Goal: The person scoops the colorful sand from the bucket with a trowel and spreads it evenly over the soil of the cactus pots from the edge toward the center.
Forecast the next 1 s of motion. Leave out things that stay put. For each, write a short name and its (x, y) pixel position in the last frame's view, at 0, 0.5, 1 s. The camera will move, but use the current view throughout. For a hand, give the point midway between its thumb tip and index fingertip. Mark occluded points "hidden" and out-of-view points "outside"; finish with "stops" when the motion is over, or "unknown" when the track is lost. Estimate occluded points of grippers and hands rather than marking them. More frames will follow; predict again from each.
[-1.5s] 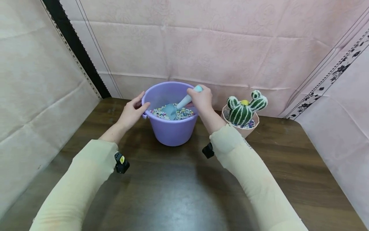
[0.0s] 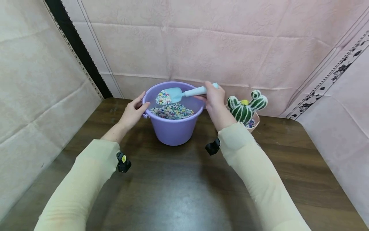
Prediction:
light blue trowel: (185, 94) (200, 89) (222, 86)
left hand: (146, 97) (146, 97) (151, 85)
right hand: (205, 84) (222, 80) (247, 77)

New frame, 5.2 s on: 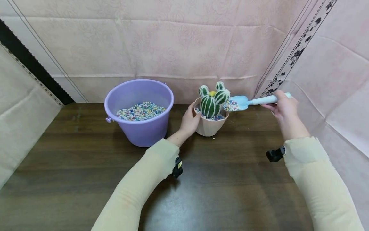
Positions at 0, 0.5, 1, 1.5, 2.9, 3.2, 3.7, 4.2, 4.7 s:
light blue trowel: (254, 102) (254, 103) (253, 102) (254, 101) (255, 99) (255, 97) (252, 94) (252, 93) (264, 79)
left hand: (195, 106) (196, 106) (197, 108) (196, 108) (197, 108) (200, 111) (200, 111) (200, 110) (198, 99)
right hand: (274, 94) (273, 94) (274, 93) (275, 91) (275, 89) (273, 86) (267, 83) (267, 81) (288, 73)

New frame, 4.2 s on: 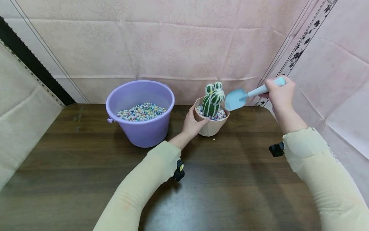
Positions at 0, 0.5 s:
light blue trowel: (252, 94) (264, 80)
left hand: (200, 111) (198, 100)
right hand: (267, 82) (287, 74)

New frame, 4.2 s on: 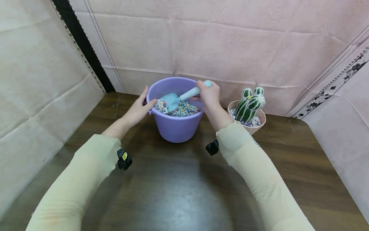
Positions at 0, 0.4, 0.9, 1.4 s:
light blue trowel: (182, 98) (184, 96) (195, 92) (217, 81)
right hand: (197, 85) (202, 84) (214, 81) (239, 73)

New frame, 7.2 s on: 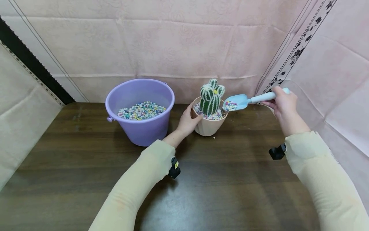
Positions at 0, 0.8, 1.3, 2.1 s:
light blue trowel: (253, 99) (253, 96) (250, 94) (266, 82)
right hand: (273, 90) (271, 86) (266, 82) (290, 71)

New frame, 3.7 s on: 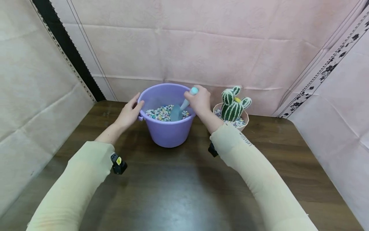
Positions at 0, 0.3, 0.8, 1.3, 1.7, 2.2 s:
light blue trowel: (184, 106) (177, 107) (173, 104) (171, 101) (174, 98) (186, 93)
right hand: (189, 93) (181, 96) (180, 93) (185, 90) (192, 87) (204, 84)

